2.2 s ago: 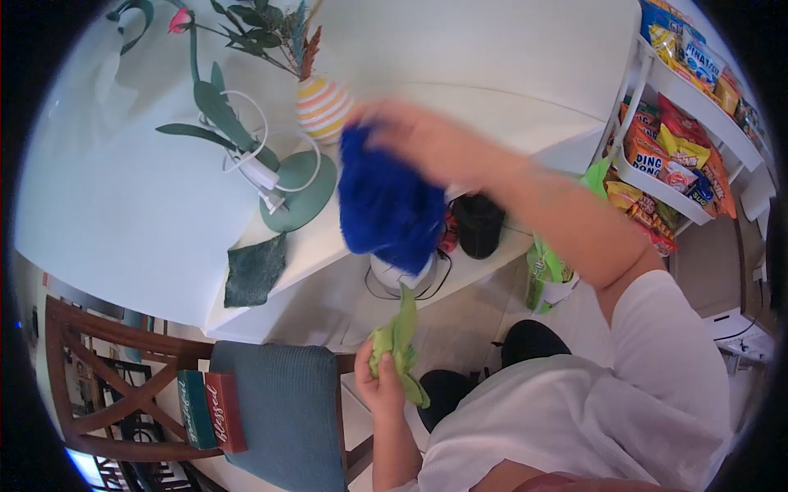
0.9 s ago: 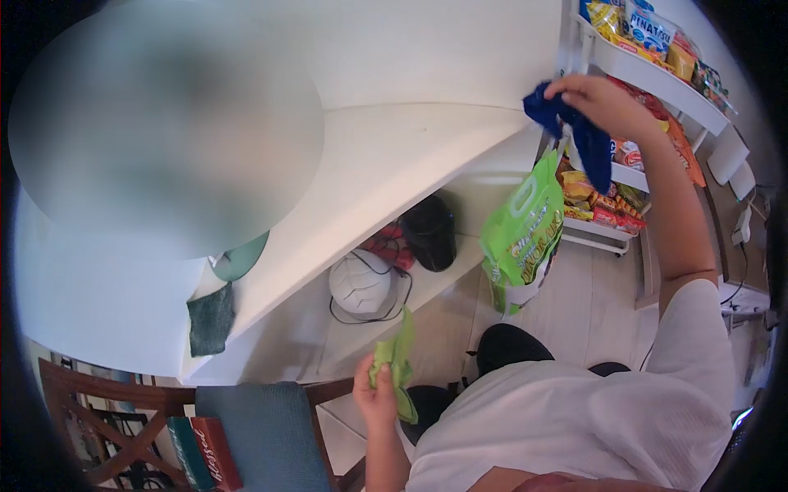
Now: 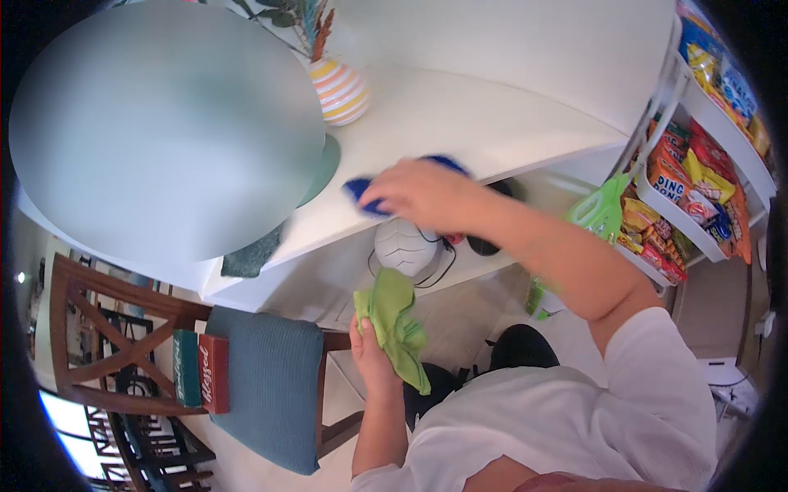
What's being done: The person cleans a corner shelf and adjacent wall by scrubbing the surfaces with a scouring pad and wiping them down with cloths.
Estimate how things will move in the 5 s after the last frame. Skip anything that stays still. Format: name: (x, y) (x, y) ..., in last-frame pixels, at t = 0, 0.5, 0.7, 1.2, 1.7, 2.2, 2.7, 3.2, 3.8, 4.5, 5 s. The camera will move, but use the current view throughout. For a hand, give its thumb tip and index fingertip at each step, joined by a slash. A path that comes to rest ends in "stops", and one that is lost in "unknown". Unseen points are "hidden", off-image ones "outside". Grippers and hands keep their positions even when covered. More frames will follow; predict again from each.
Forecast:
blue cloth: (369, 197) (661, 149) (660, 114) (518, 78) (650, 144) (459, 112) (470, 109) (524, 143) (465, 100) (455, 102) (474, 104)
light green cloth: (396, 322) (389, 341) (396, 334) (409, 318) (390, 120) (386, 159) stops
dark green scouring pad: (251, 256) (251, 256) (251, 256) (251, 256) (251, 256) (251, 256) (252, 227) (549, 59) (603, 110) (591, 95) (603, 116)
left hand: (364, 320)/(366, 305) (361, 333)/(363, 319) (369, 327)/(373, 312) (380, 322)/(379, 304) (396, 169)/(389, 139) (347, 216)/(341, 192) (252, 229)/(241, 223) (536, 64)/(537, 48) (593, 96)/(606, 87) (579, 97)/(591, 64) (586, 111)/(597, 105)
right hand: (389, 206)/(372, 198) (691, 96)/(683, 76) (682, 103)/(682, 83) (525, 93)/(531, 98) (637, 148)/(621, 125) (444, 151)/(428, 122) (443, 151)/(430, 123) (459, 150)/(450, 137) (453, 134)/(433, 119) (447, 142)/(438, 126) (461, 151)/(452, 132)

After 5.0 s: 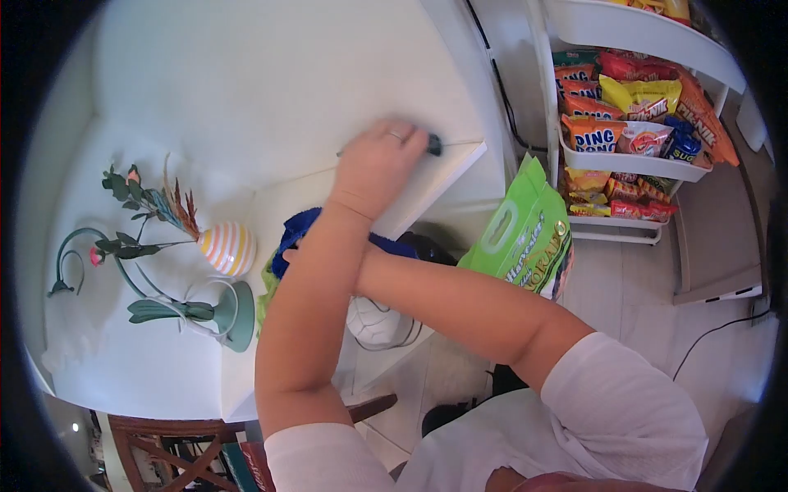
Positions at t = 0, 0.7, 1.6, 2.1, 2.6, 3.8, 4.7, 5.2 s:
blue cloth: (299, 228) (312, 222) (313, 221) (385, 230) (325, 212) (567, 123) (355, 166) (355, 209)
dark green scouring pad: (428, 145) (364, 161) (381, 164) (313, 190) (199, 421) (223, 365) (204, 378) (216, 363)
left hand: (406, 155)/(414, 138) (427, 161)/(428, 153) (452, 159)/(457, 151) (278, 198)/(276, 177) (195, 431)/(189, 429) (209, 358)/(205, 354) (203, 387)/(191, 386) (229, 365)/(219, 359)
right hand: (302, 283)/(295, 264) (309, 293)/(293, 269) (313, 291)/(294, 270) (296, 272)/(300, 252) (335, 221)/(335, 185) (568, 83)/(580, 64) (365, 172)/(361, 159) (305, 252)/(291, 235)

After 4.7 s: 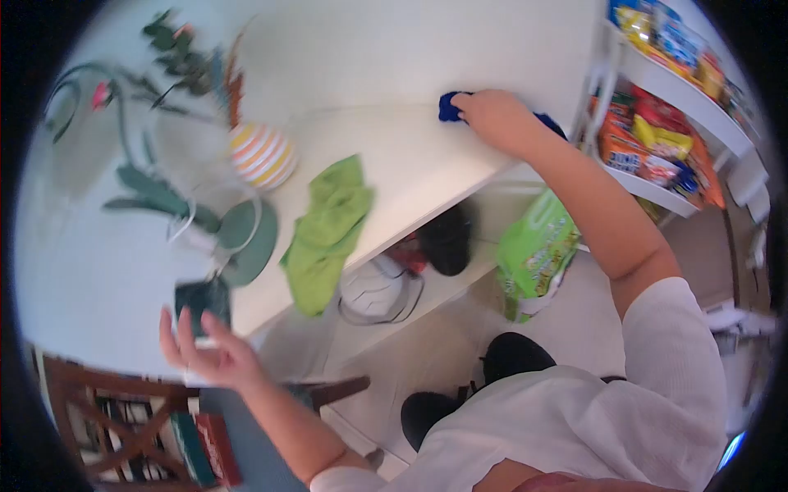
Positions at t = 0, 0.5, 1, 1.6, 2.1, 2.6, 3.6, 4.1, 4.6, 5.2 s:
blue cloth: (458, 107) (462, 139) (470, 174) (479, 187) (481, 193) (483, 193) (461, 171) (466, 173) (482, 182) (454, 164)
dark green scouring pad: (202, 304) (197, 300) (462, 108) (544, 124) (535, 124) (543, 127) (404, 110) (439, 113) (498, 117) (335, 112)
left hand: (197, 318)/(178, 312) (216, 304)/(201, 295) (418, 136)/(451, 90) (527, 116)/(532, 113) (516, 122)/(525, 115) (524, 120)/(528, 120) (393, 111)/(404, 105) (424, 113)/(436, 105) (487, 121)/(497, 116) (330, 120)/(335, 115)
right hand: (469, 115)/(464, 103) (390, 168)/(374, 147) (378, 177)/(365, 159) (382, 200)/(374, 170) (380, 201)/(374, 172) (382, 198)/(376, 171) (395, 185)/(382, 174) (386, 182)/(375, 166) (379, 196)/(372, 171) (382, 191)/(373, 168)

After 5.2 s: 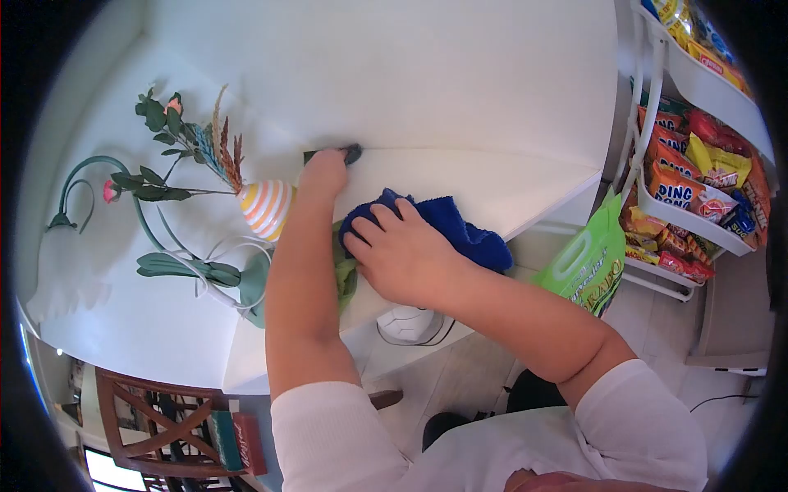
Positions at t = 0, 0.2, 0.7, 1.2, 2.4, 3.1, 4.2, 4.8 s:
blue cloth: (449, 228) (447, 226) (443, 224) (443, 227) (452, 225) (441, 223) (463, 209) (344, 145)
dark green scouring pad: (345, 154) (360, 154) (350, 151) (298, 166) (346, 171) (297, 166) (202, 358) (220, 340)
left hand: (337, 165)/(345, 156) (353, 166)/(363, 149) (344, 162)/(354, 144) (331, 156)/(321, 149) (386, 160)/(384, 153) (323, 157)/(319, 148) (207, 369)/(199, 357) (235, 338)/(232, 326)
right hand: (367, 265)/(359, 239) (368, 266)/(359, 241) (366, 270)/(357, 242) (365, 269)/(357, 238) (370, 268)/(361, 241) (367, 267)/(357, 234) (394, 170)/(394, 162) (314, 172)/(318, 164)

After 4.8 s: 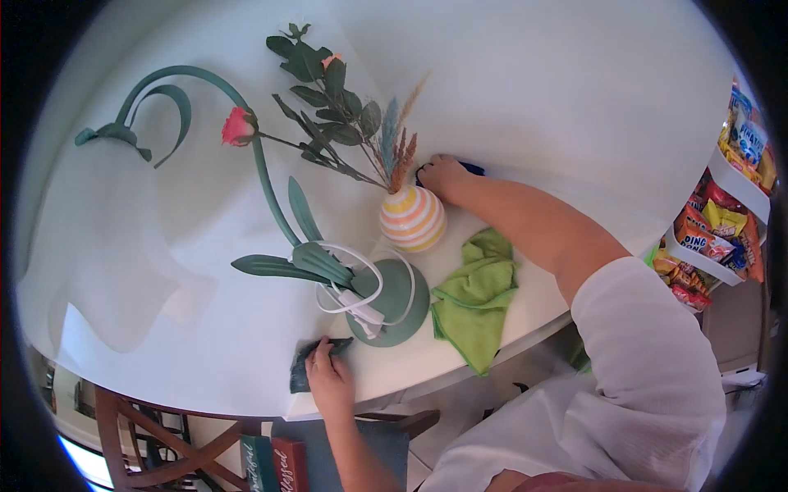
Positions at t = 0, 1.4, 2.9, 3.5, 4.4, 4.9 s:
blue cloth: (465, 169) (571, 217) (490, 160) (422, 172) (649, 53) (567, 88)
left hand: (333, 360)/(329, 345) (327, 359)/(324, 343) (331, 360)/(325, 345) (341, 363)/(327, 350) (502, 330)/(494, 298) (492, 332)/(490, 305)
right hand: (430, 188)/(431, 181) (593, 184)/(577, 168) (520, 171)/(500, 155) (439, 179)/(431, 171) (655, 70)/(649, 37) (590, 102)/(566, 78)

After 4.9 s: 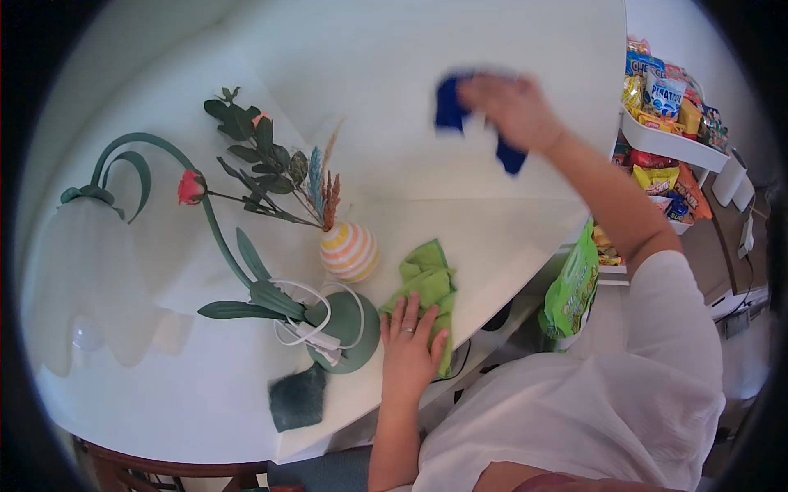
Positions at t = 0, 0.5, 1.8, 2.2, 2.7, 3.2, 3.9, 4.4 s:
blue cloth: (465, 105) (377, 130) (626, 112) (512, 206) (527, 207) (532, 208) (494, 202) (509, 227)
light green cloth: (426, 283) (426, 283) (426, 283) (426, 283) (411, 337) (372, 456) (393, 431) (415, 404)
left hand: (442, 334)/(434, 311) (442, 335)/(433, 310) (439, 330)/(433, 309) (445, 331)/(429, 304) (417, 363)/(407, 353) (350, 455)/(352, 454) (413, 406)/(401, 393) (426, 348)/(421, 331)
right hand: (489, 111)/(463, 96) (402, 141)/(378, 128) (632, 106)/(623, 82) (521, 209)/(502, 202) (483, 227)/(469, 213) (481, 226)/(469, 211) (489, 191)/(482, 179) (518, 191)/(507, 178)

